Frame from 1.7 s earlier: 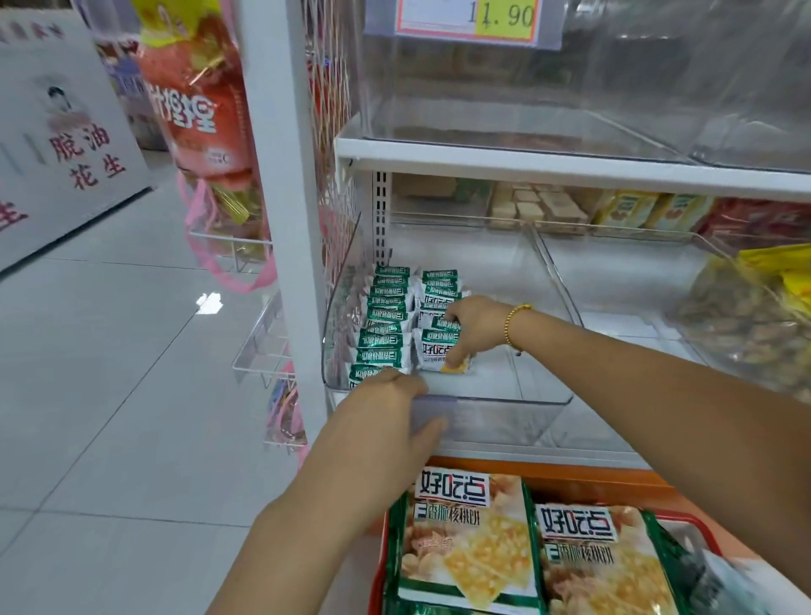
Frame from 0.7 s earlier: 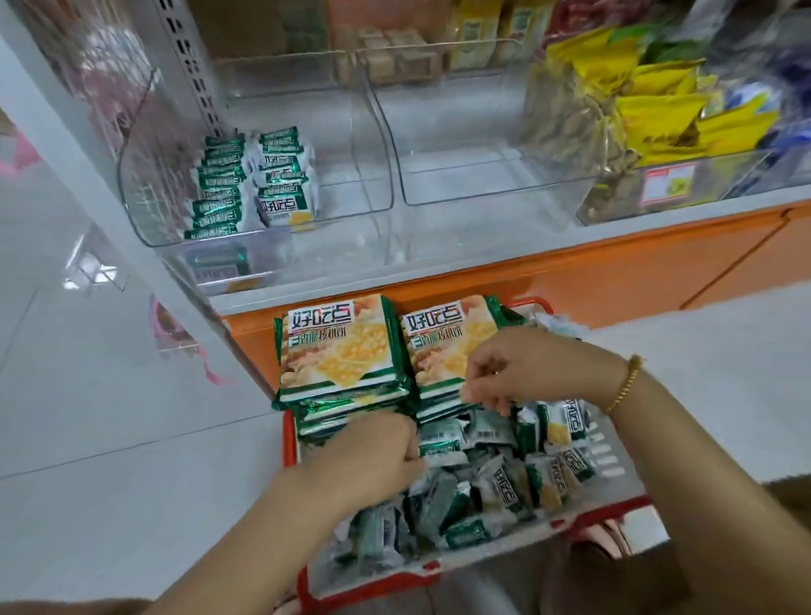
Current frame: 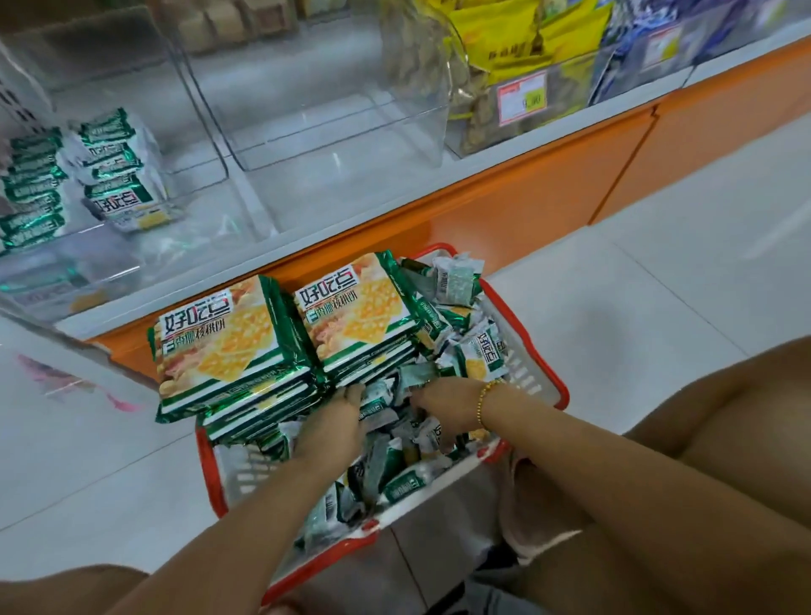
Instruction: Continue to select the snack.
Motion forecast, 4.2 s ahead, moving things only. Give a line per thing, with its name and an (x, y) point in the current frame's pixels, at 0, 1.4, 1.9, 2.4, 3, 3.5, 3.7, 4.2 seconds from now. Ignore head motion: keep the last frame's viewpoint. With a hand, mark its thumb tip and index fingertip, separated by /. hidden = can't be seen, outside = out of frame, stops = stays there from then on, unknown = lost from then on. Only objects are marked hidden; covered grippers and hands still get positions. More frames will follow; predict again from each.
bunch of small green-white biscuit packets: hidden (160, 211) (13, 130) (132, 228) stops
left hand: (369, 416)/(359, 379) (154, 175)/(194, 205) outside (31, 246)/(37, 213) (199, 259)/(179, 300) (332, 433)/(312, 407) (345, 439)/(321, 392) (345, 428)/(353, 421)
right hand: (440, 447)/(416, 407) (152, 213)/(152, 161) (29, 157)/(6, 114) (149, 241)/(109, 196) (170, 252)/(196, 247) (386, 416)/(391, 395) (400, 413)/(374, 394) (413, 407)/(402, 411)

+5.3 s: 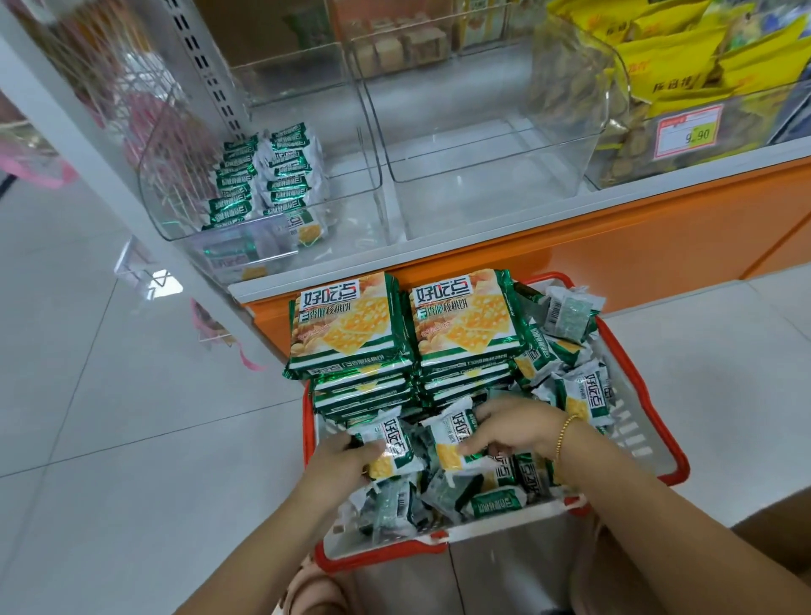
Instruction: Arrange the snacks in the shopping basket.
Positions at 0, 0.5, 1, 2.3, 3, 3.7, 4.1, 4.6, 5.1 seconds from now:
bunch of small green-white biscuit packets: (451, 436) (379, 330) (315, 116) (298, 231) (282, 225) (289, 224) (288, 230) (286, 238) (286, 238)
left hand: (386, 441)/(376, 451) (370, 317)/(389, 327) (284, 145)/(303, 191) (265, 236)/(256, 210) (283, 241)/(278, 192) (310, 232)/(271, 235) (288, 207)/(283, 205) (388, 450)/(385, 449) (420, 456)/(378, 426)
right hand: (454, 451)/(472, 440) (395, 346)/(402, 318) (296, 146)/(296, 145) (274, 218)/(270, 220) (297, 234)/(303, 232) (291, 212)/(306, 220) (310, 165)/(323, 175) (441, 411)/(441, 420) (472, 456)/(428, 461)

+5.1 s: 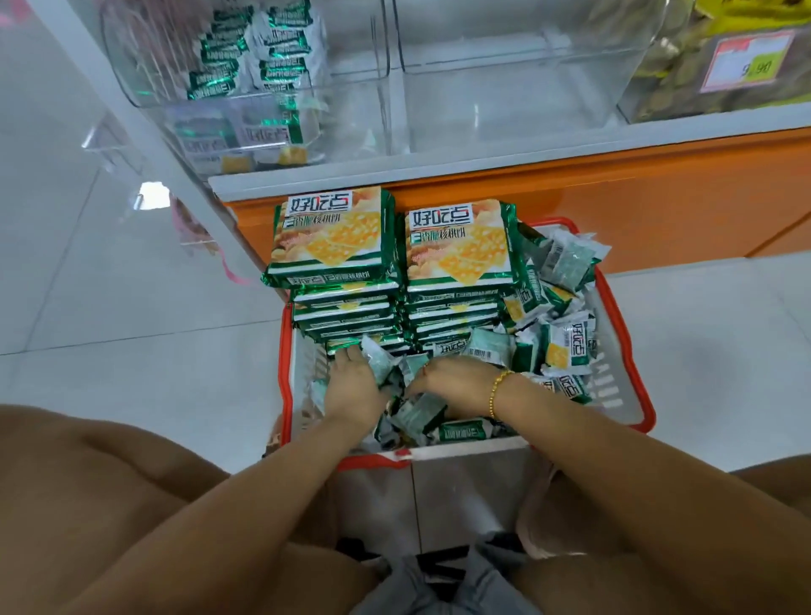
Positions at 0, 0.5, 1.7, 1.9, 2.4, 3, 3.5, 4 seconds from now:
bunch of small green-white biscuit packets: hidden (454, 327) (424, 153) (426, 134) (366, 90) (292, 21) outside outside
left hand: (396, 384)/(358, 351) (380, 370)/(359, 338) (367, 200)/(366, 105) (345, 188)/(394, 175) (342, 129)/(367, 129) (323, 52)/(287, 12) (275, 14)/outside (259, 77)/(275, 80)
right hand: (447, 389)/(403, 388) (467, 317)/(449, 326) (467, 123)/(412, 147) (467, 112)/(422, 125) (374, 72)/(360, 64) (330, 58)/outside (297, 28)/outside (337, 16)/outside

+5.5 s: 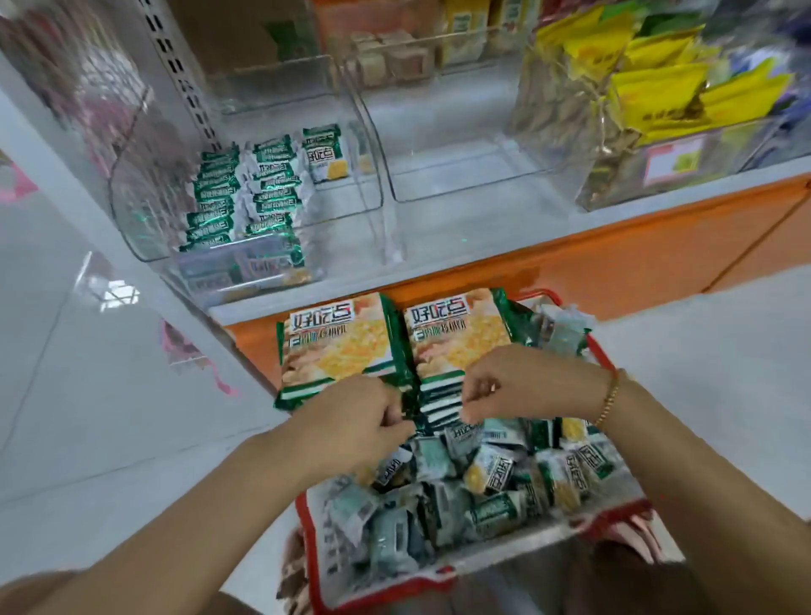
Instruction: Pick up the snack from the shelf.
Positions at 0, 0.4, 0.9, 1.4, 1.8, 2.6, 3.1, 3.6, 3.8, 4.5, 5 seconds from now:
bunch of small green-white biscuit packets: hidden (467, 463) (487, 456) (454, 414) (453, 414) (388, 287) (302, 124) (312, 154) (320, 171) (329, 174) (331, 175)
left hand: (416, 419)/(388, 434) (363, 527)/(363, 479) (375, 477)/(365, 472) (419, 436)/(424, 407) (426, 419)/(426, 412) (398, 294)/(370, 258) (241, 200)/(236, 191) (272, 218)/(284, 205) (273, 220)/(289, 209) (280, 210)/(290, 188) (333, 279)/(293, 317)
right hand: (452, 412)/(468, 416) (484, 470)/(473, 453) (497, 475)/(521, 448) (473, 418)/(461, 397) (464, 418)/(435, 379) (398, 316)/(366, 259) (301, 154)/(304, 120) (314, 161)/(311, 130) (317, 172)/(317, 143) (313, 188)/(305, 136) (329, 217)/(364, 196)

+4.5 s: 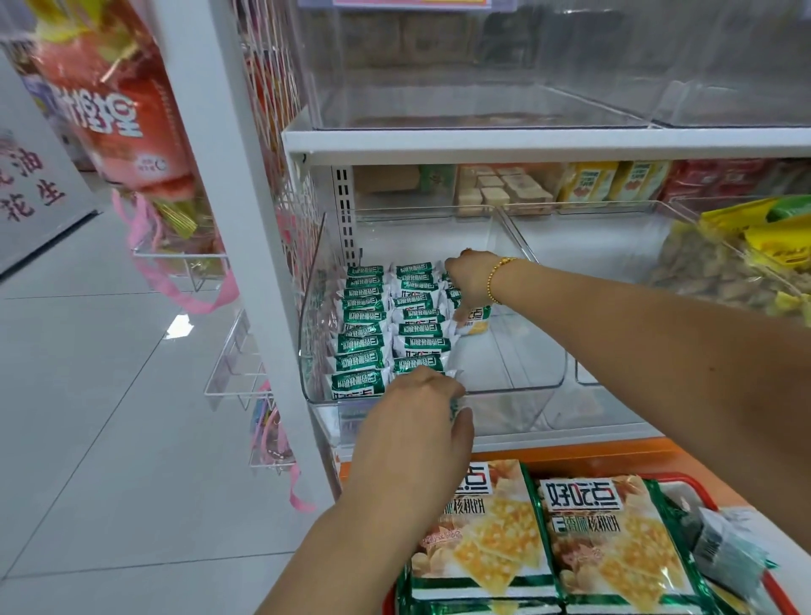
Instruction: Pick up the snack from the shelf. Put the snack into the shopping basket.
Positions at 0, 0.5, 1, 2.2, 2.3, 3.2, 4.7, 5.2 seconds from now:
bunch of small green-white biscuit packets: hidden hidden hidden outside outside (511, 312) (470, 336) (470, 336)
left hand: (471, 384)/(473, 354) (553, 506)/(495, 541) outside outside outside (494, 353)/(468, 347) (553, 515)/(514, 533) outside
right hand: (453, 324)/(450, 270) (535, 412)/(587, 402) outside outside outside (511, 347)/(522, 322) (551, 451)/(593, 444) outside

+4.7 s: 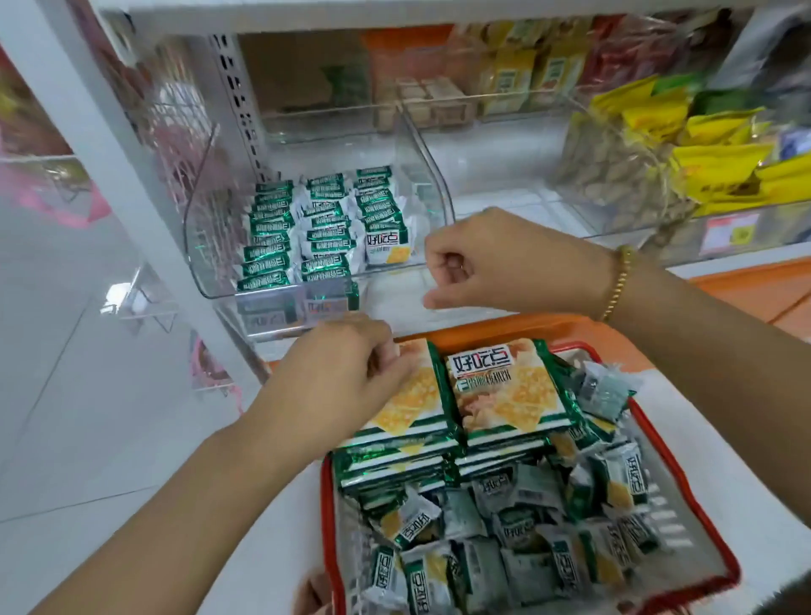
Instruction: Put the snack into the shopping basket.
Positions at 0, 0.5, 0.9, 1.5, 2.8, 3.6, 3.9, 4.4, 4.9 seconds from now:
bunch of small green-white biscuit packets: hidden (616, 555) (621, 565) (611, 562) (454, 307) (387, 251) (385, 265) (390, 272) (390, 272)
left hand: (419, 352)/(388, 371) (451, 563)/(440, 546) (434, 605)/(419, 541) (466, 602)/(443, 578) (465, 321)/(444, 312) (338, 277)/(346, 268) (339, 287)/(346, 261) (363, 282)/(358, 265) (541, 497)/(510, 508)
right hand: (419, 303)/(449, 289) (601, 511)/(565, 506) (606, 532)/(577, 518) (625, 562)/(590, 540) (456, 310)/(418, 249) (396, 262)/(394, 223) (392, 273)/(375, 234) (377, 235)/(382, 229) (571, 516)/(567, 502)

